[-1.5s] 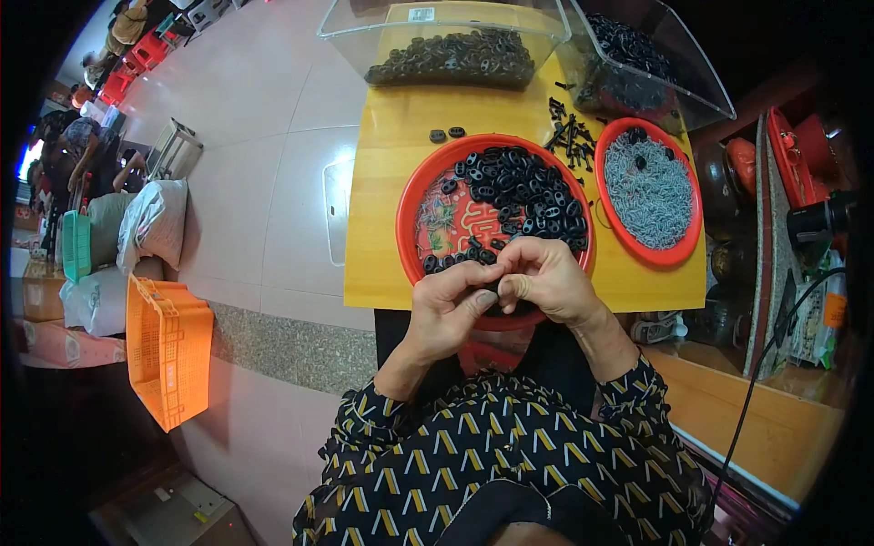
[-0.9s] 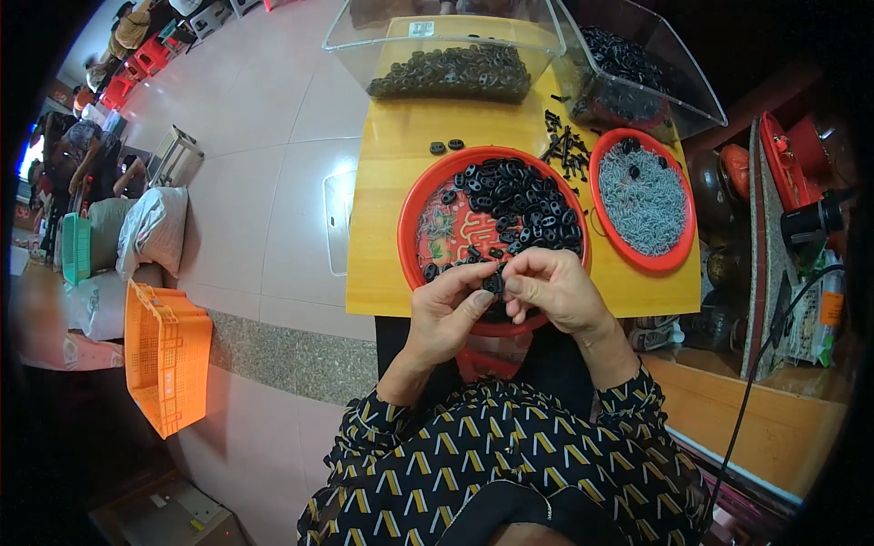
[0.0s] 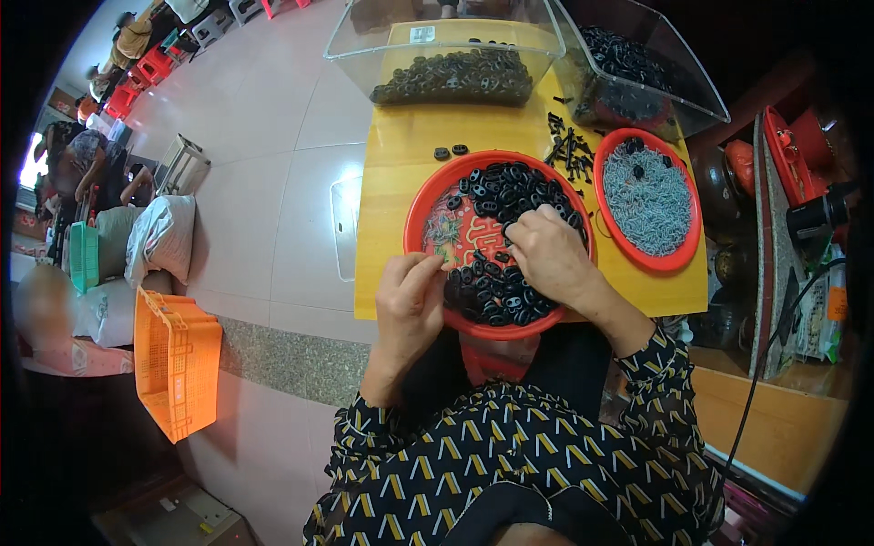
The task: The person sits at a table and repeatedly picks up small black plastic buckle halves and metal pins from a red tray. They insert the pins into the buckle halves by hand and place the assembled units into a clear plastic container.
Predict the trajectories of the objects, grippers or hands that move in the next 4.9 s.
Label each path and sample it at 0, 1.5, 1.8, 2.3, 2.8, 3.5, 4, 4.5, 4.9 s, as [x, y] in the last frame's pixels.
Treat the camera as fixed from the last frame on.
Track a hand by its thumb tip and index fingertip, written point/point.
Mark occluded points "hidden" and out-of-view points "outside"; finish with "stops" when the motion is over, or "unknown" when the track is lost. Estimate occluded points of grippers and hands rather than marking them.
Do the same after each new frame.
black plastic buckle insert: hidden [494, 275] [491, 276] [492, 280] [493, 287] [493, 288] [494, 288] [501, 275] [547, 263]
small metal pin: hidden hidden hidden hidden [483, 283] [488, 285] [491, 288] [499, 276] [504, 275]
left hand: [438, 273]/[440, 259] [483, 283]/[487, 278] [481, 282]/[481, 274] [486, 288]/[489, 276] [469, 284]/[472, 273] [474, 288]/[472, 273] [480, 292]/[478, 277] [493, 284]/[488, 263] [482, 243]/[482, 233]
right hand: [521, 246]/[520, 244] [491, 285]/[490, 272] [500, 283]/[495, 272] [500, 281]/[493, 279] [504, 289]/[491, 282] [498, 295]/[498, 287] [497, 294]/[499, 285] [510, 279]/[506, 269] [552, 261]/[548, 262]

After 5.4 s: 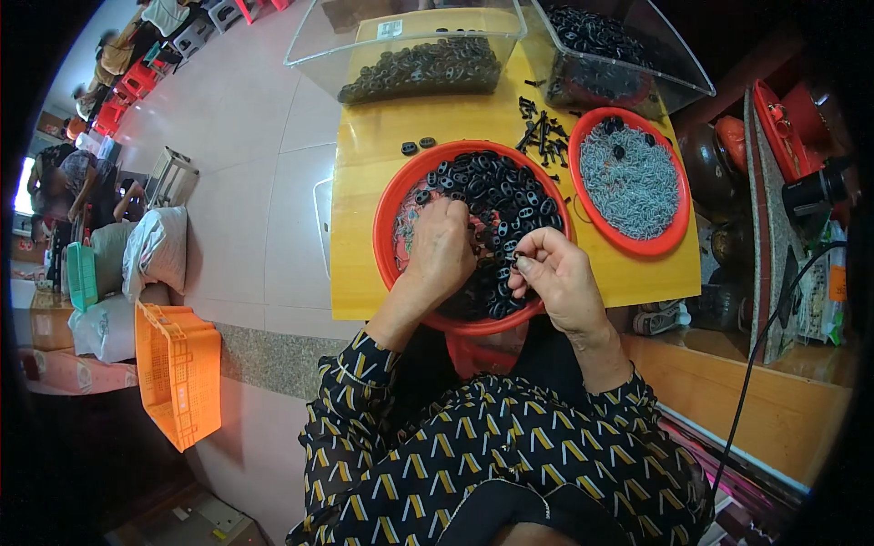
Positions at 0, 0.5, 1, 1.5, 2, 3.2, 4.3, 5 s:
black plastic buckle insert: [518, 257] [494, 264] [480, 267] [476, 275] [477, 277] [476, 288] [472, 277] hidden
black oval buckle half: hidden [453, 267] [450, 275] [457, 280] [462, 281] [469, 289] [464, 279] hidden
left hand: [470, 234]/[462, 222] [451, 274]/[456, 255] [449, 284]/[446, 258] [457, 293]/[456, 264] [464, 295]/[463, 266] [470, 297]/[475, 275] [465, 290]/[462, 260] [421, 214]/[418, 210]
right hand: [521, 259]/[517, 253] [499, 266]/[495, 259] [485, 270]/[484, 263] [478, 278]/[480, 274] [479, 283]/[482, 277] [478, 288]/[472, 277] [489, 270]/[484, 276] [586, 106]/[575, 106]

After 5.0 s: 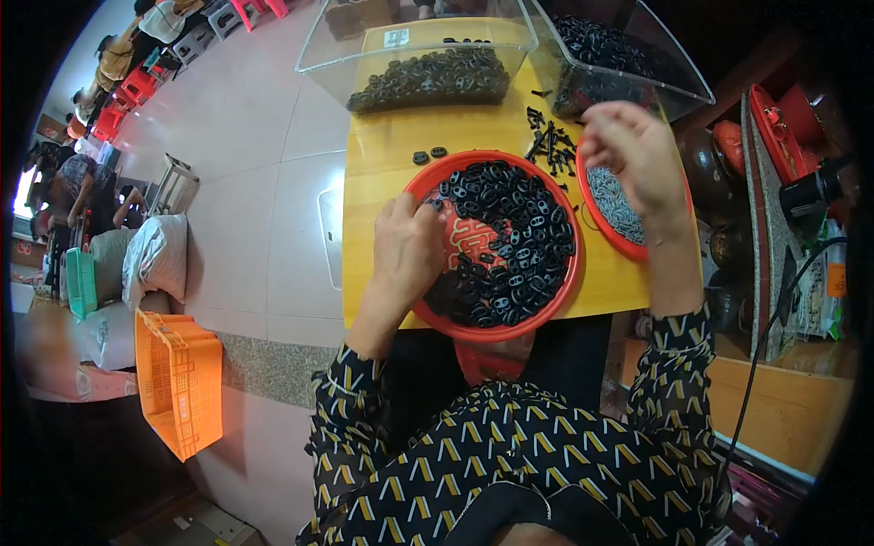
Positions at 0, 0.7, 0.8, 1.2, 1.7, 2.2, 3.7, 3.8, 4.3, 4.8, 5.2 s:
black plastic buckle insert: hidden hidden hidden hidden hidden hidden [491, 249] [490, 256] [497, 265] [495, 274] [488, 278]
small metal pin: hidden hidden hidden hidden hidden hidden [466, 261] [470, 263] [479, 271] [482, 278] [480, 279]
left hand: [435, 222]/[433, 218] [446, 230]/[441, 210] [443, 233]/[438, 210] [441, 234]/[445, 220] [467, 259]/[463, 255] [452, 257]/[444, 251] [459, 259]/[464, 264] [461, 258]/[468, 267] [472, 268]/[479, 278] [470, 274]/[477, 279] [469, 276]/[474, 283]
right hand: [598, 118]/[587, 118] [505, 250]/[499, 244] [504, 251]/[498, 244] [508, 245]/[499, 234] [476, 243]/[465, 260] [457, 247]/[454, 253] [495, 245]/[488, 238] [495, 256]/[487, 248] [502, 262]/[494, 259] [506, 270]/[497, 263] [494, 282]/[490, 272]

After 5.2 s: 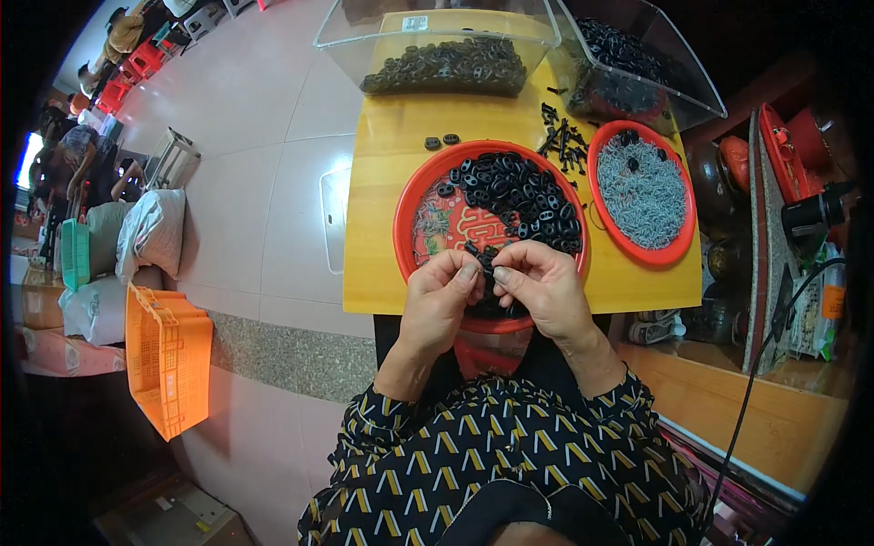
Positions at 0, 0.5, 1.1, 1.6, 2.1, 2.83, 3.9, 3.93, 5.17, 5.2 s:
black plastic buckle insert: [493, 269] [493, 272] [495, 266] [539, 254] [533, 259] [500, 269] [499, 277] stops
left hand: [474, 265]/[479, 272] [476, 269]/[482, 274] [488, 268]/[492, 272] [462, 261]/[461, 252] [465, 262]/[466, 246] [473, 286]/[472, 255] [479, 293]/[479, 264] [479, 293]/[479, 264] [484, 291]/[487, 269] [485, 291]/[488, 269]
right hand: [499, 273]/[495, 263] [497, 276]/[497, 268] [499, 269]/[496, 262] [545, 256]/[540, 247] [538, 262]/[533, 257] [505, 271]/[502, 270] [502, 280]/[504, 273] [502, 280]/[504, 274] [498, 282]/[496, 277] [498, 283]/[495, 277]

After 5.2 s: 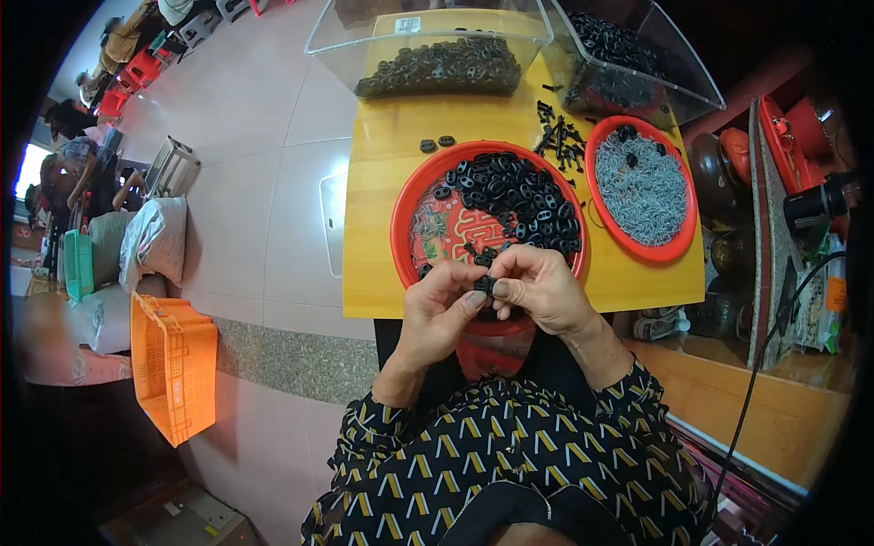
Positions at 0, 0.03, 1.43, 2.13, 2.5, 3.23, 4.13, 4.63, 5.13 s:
left hand: [482, 294]/[485, 272] [483, 294]/[486, 272] [478, 287]/[475, 258] [450, 251]/[458, 239] [463, 252]/[468, 242] [438, 256]/[441, 242] [436, 256]/[443, 253] [471, 254]/[466, 247] [471, 252]/[464, 237]
right hand: [496, 285]/[494, 279] [496, 285]/[493, 279] [506, 266]/[500, 271] [616, 112]/[604, 110] [530, 231]/[525, 234] [554, 162]/[549, 166] [499, 250]/[488, 244] [505, 250]/[490, 239] [511, 237]/[508, 231]

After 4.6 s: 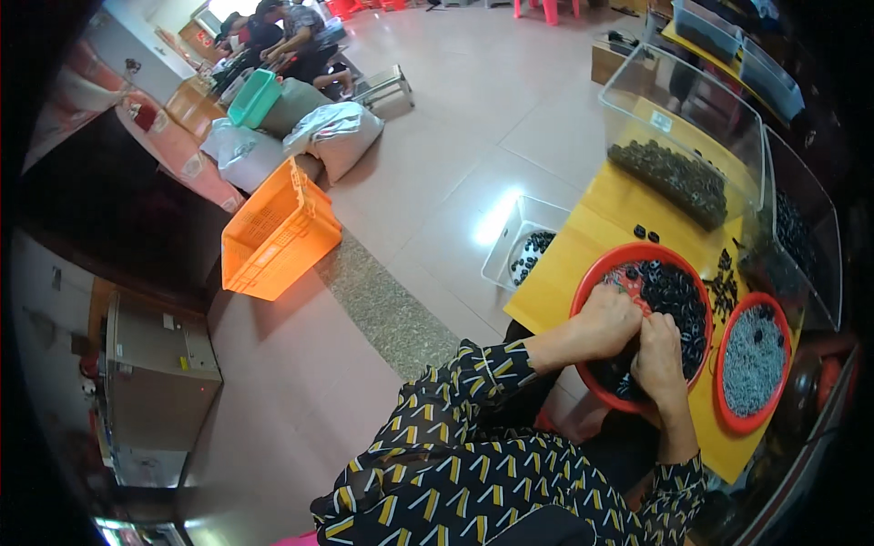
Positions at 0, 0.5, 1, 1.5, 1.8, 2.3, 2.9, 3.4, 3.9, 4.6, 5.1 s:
black plastic buckle insert: hidden [655, 328] [656, 340] [645, 343] [645, 344] [646, 347] [634, 352] [633, 353] [630, 355] [672, 363] [663, 364]
left hand: [618, 330]/[618, 322] [621, 328]/[624, 314] [626, 327]/[631, 325] [641, 348]/[639, 345] [635, 344]/[633, 344] [623, 342]/[623, 340] [620, 341]/[626, 330] [622, 343]/[627, 330] [624, 352]/[628, 340] [617, 331]/[625, 320] [617, 331]/[632, 328]
right hand: [644, 342]/[640, 328] [657, 334]/[659, 329] [662, 341]/[660, 336] [647, 344]/[647, 342] [640, 355]/[642, 341] [650, 351]/[645, 349] [637, 361]/[638, 349] [633, 359]/[637, 355] [630, 362]/[635, 362] [672, 366]/[674, 363] [664, 367]/[663, 361]

